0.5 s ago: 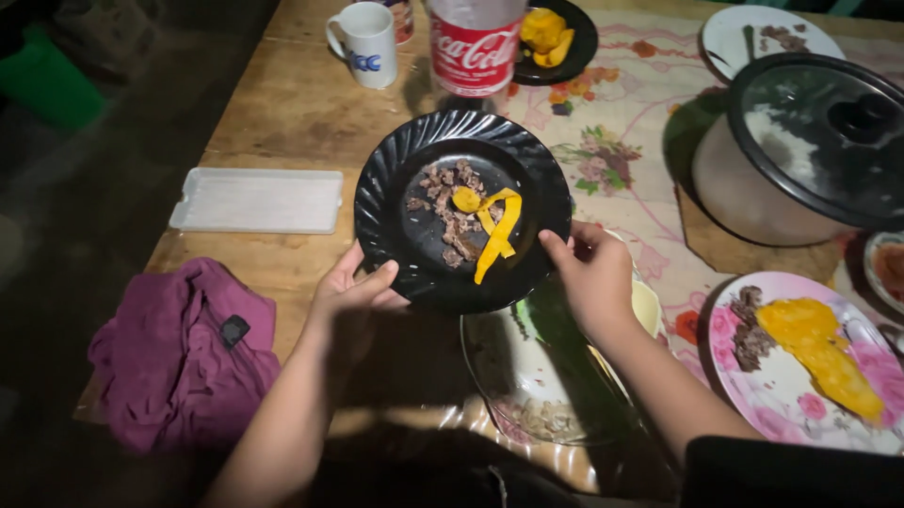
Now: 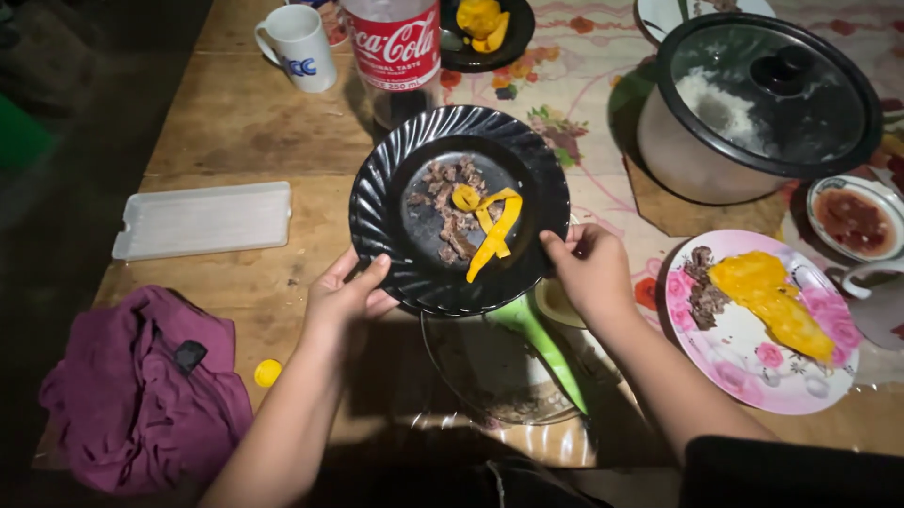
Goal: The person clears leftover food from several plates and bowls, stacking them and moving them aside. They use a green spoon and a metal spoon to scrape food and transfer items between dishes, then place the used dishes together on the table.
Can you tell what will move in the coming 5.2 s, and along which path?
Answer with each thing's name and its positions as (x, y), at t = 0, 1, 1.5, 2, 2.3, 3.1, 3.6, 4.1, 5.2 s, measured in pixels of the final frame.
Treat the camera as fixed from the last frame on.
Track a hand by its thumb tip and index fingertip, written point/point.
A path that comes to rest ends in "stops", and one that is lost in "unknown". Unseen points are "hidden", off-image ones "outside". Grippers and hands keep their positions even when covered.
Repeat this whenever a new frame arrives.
black plate with fluted rim: (460, 209) (478, 201) (487, 206) (496, 208) (503, 207) (613, 248) (730, 297) (785, 321) (775, 307)
black plate with fluted rim: hidden (374, 261) (328, 276) (327, 277) (329, 275) (345, 279) stops
meat scraps and mango peel: (468, 213) (483, 209) (490, 212) (497, 213) (504, 212) (617, 252) (736, 300) (754, 307) (718, 266)
left hand: (389, 255)/(368, 242) (343, 288)/(318, 284) (284, 332)/(272, 315) (288, 338)/(275, 322) (277, 328)/(250, 345) (554, 253)/(502, 246) (657, 297)/(635, 276) (721, 315)/(708, 304) (735, 300)/(724, 297)
right hand: (546, 238)/(560, 245) (583, 213)/(589, 230) (581, 216)/(602, 240) (588, 221)/(606, 243) (598, 224)/(618, 248) (706, 284)/(707, 302) (777, 329)/(843, 280) (714, 344)/(723, 276) (712, 307)/(697, 269)

